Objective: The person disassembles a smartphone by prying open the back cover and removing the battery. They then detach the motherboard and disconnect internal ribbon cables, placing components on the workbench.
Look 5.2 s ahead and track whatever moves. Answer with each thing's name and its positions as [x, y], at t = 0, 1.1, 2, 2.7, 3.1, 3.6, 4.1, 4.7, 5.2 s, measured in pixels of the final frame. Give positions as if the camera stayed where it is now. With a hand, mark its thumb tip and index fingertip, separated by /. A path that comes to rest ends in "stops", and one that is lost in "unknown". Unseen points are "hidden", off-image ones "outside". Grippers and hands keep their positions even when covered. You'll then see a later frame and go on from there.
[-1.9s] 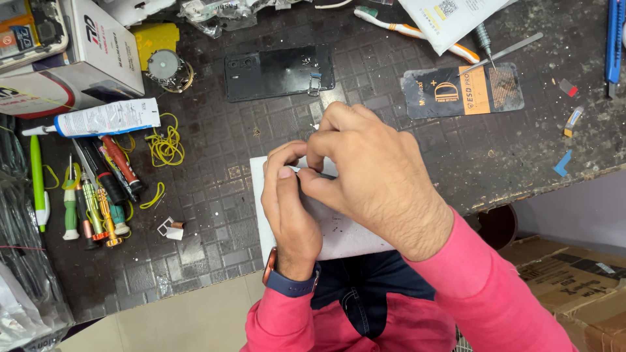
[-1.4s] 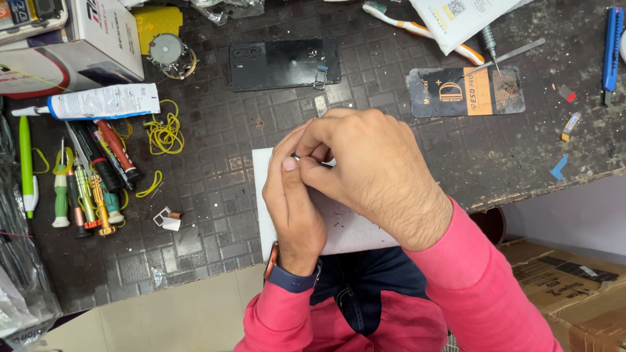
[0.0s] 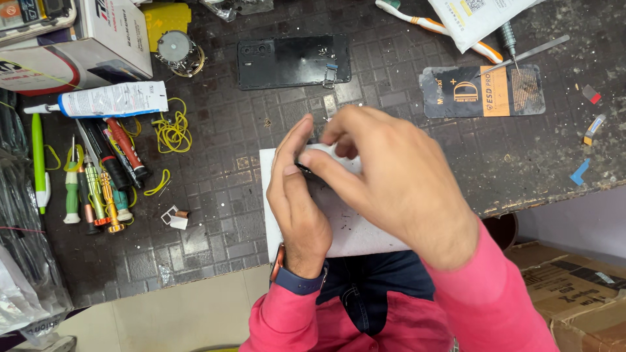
opened smartphone with orange ribbon cables: [306, 171] [355, 199] [375, 195] stops
black plastic phone midframe: [306, 171] [355, 200] [376, 195] [380, 197] [381, 197] [383, 193] [381, 193] [393, 191] [408, 179]
small black motherboard cover plate: hidden [320, 187] [334, 193] stops
left hand: [285, 163]/[305, 125] [270, 177]/[278, 125] [277, 177]/[283, 130] [281, 177]/[290, 132] [270, 173]/[294, 139] [279, 169]/[302, 140] [277, 167]/[307, 141] [278, 174]/[313, 148] [260, 178]/[309, 152]
right hand: [312, 158]/[337, 145] [385, 219]/[390, 211] [392, 235]/[413, 182] [398, 234]/[409, 168] [398, 232]/[412, 168] [399, 231]/[414, 166] [399, 232]/[414, 165] [412, 230]/[424, 162] [420, 224]/[441, 148]

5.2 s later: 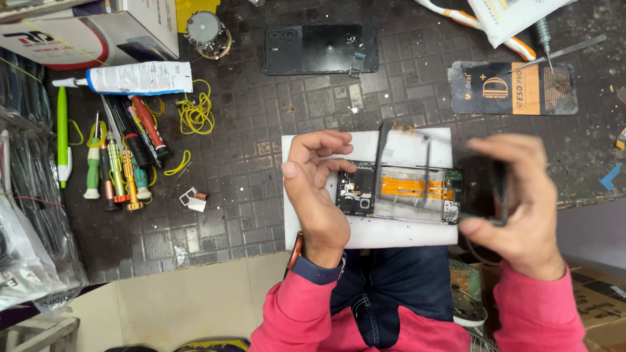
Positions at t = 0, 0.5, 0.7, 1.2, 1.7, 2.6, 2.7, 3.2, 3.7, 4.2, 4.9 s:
black plastic phone midframe: [440, 175] [349, 37] [333, 47] [334, 54] stops
small black motherboard cover plate: [356, 188] [356, 188] [356, 188] [356, 188] [358, 189] [355, 195] [354, 197] [363, 203] [363, 203] [364, 203] [344, 210]
left hand: [289, 165]/[336, 143] [269, 173]/[303, 136] [270, 166]/[311, 134] [270, 167]/[303, 134] [267, 164]/[304, 136] [281, 155]/[293, 142] [290, 154]/[295, 141] [326, 191]/[355, 170] [348, 192]/[372, 178] [349, 182]/[365, 175] [328, 194]/[338, 195]
right hand: [449, 222]/[475, 146] [365, 80]/[379, 3] [352, 88]/[356, 8] [393, 220]/[397, 160] [378, 237]/[398, 183] [435, 197]/[435, 138] [435, 189]/[439, 138] [434, 182]/[433, 145] [437, 170]/[435, 144] stops

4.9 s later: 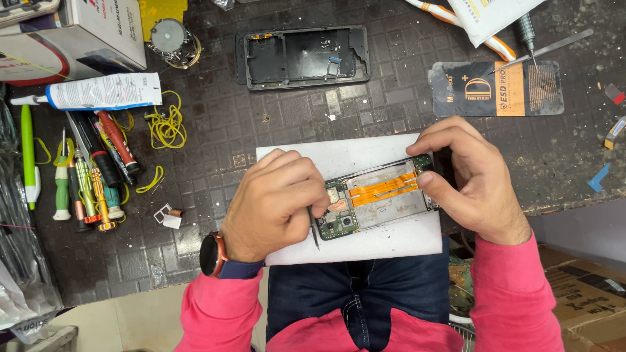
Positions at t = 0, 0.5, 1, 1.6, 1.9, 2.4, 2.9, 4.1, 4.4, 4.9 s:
small black motherboard cover plate: [313, 225] [270, 185] [281, 179] [257, 177] [249, 134] [279, 117] [292, 57] [316, 53] stops
left hand: [301, 205]/[310, 207] [241, 175]/[266, 165] [254, 158]/[259, 161] [248, 154]/[247, 158] [240, 147]/[240, 137] [242, 135]/[257, 132] [260, 65]/[261, 47] [310, 100]/[304, 101] [324, 179]/[310, 160] [350, 236]/[328, 173]
right hand: [419, 174]/[414, 149] [418, 165]/[415, 149] stops

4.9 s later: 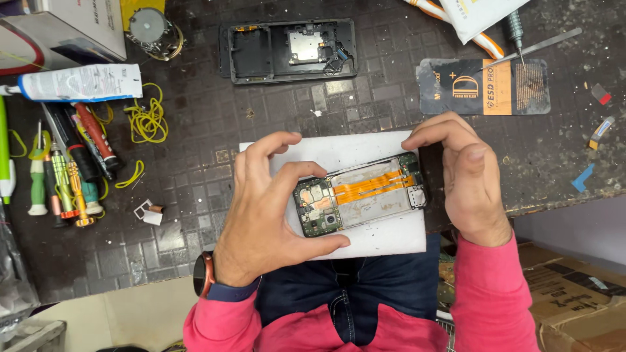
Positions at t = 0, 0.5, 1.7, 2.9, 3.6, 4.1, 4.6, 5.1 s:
opened smartphone with orange ribbon cables: [360, 195] [358, 194] [355, 189] [352, 193] [352, 193] [351, 193] [336, 195] [332, 193]
left hand: [341, 238]/[319, 174] [332, 242]/[323, 187] [328, 226]/[311, 195] [330, 231]/[317, 186] [330, 232]/[321, 179] [330, 235]/[320, 172] [329, 237]/[285, 120] [325, 234]/[284, 124]
right hand: [481, 146]/[411, 146] [480, 142]/[412, 147] [440, 138]/[416, 139] [455, 135]/[413, 139] [441, 138]/[416, 141] [403, 168]/[408, 149] [351, 192]/[335, 181] [348, 187]/[330, 190]

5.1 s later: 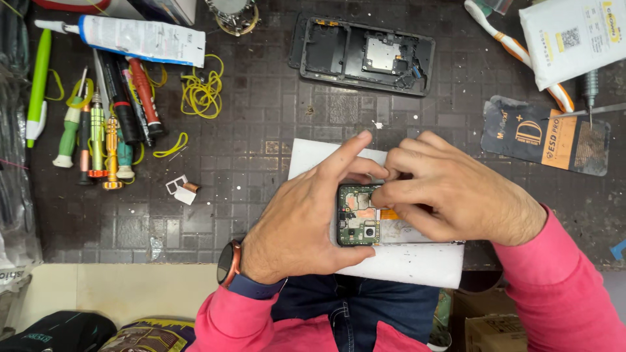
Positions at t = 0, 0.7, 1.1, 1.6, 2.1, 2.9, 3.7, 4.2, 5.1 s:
opened smartphone with orange ribbon cables: [396, 215] [398, 218] [401, 219] [402, 218] [408, 219] [412, 228] stops
left hand: [368, 251]/[365, 132] [369, 253]/[364, 134] [371, 253]/[363, 136] [372, 250]/[361, 141] [378, 251]/[359, 151] [366, 227]/[357, 153] [386, 244]/[390, 154] [387, 246]/[391, 158] [389, 244]/[391, 159]
right hand: [398, 208]/[381, 207] [404, 207]/[378, 204] [403, 204]/[382, 205] [400, 209]/[377, 207] [402, 241]/[383, 199] [411, 222]/[442, 189] [417, 210]/[424, 201] [418, 206]/[427, 193] [424, 210]/[431, 202]

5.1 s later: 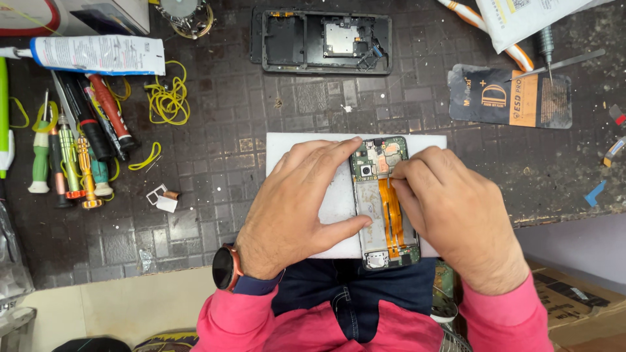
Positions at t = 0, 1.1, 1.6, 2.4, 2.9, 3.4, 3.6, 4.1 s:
left hand: [366, 222]/[355, 138] [366, 224]/[354, 140] [366, 226]/[355, 139] [366, 225]/[359, 160] [364, 225]/[360, 164] stops
right hand: [397, 184]/[402, 175] [387, 188]/[389, 175] [385, 192]/[377, 177] [385, 187]/[383, 177] [382, 191]/[381, 179] [378, 189]/[376, 175] [384, 187]/[382, 175] [392, 188]/[386, 178]

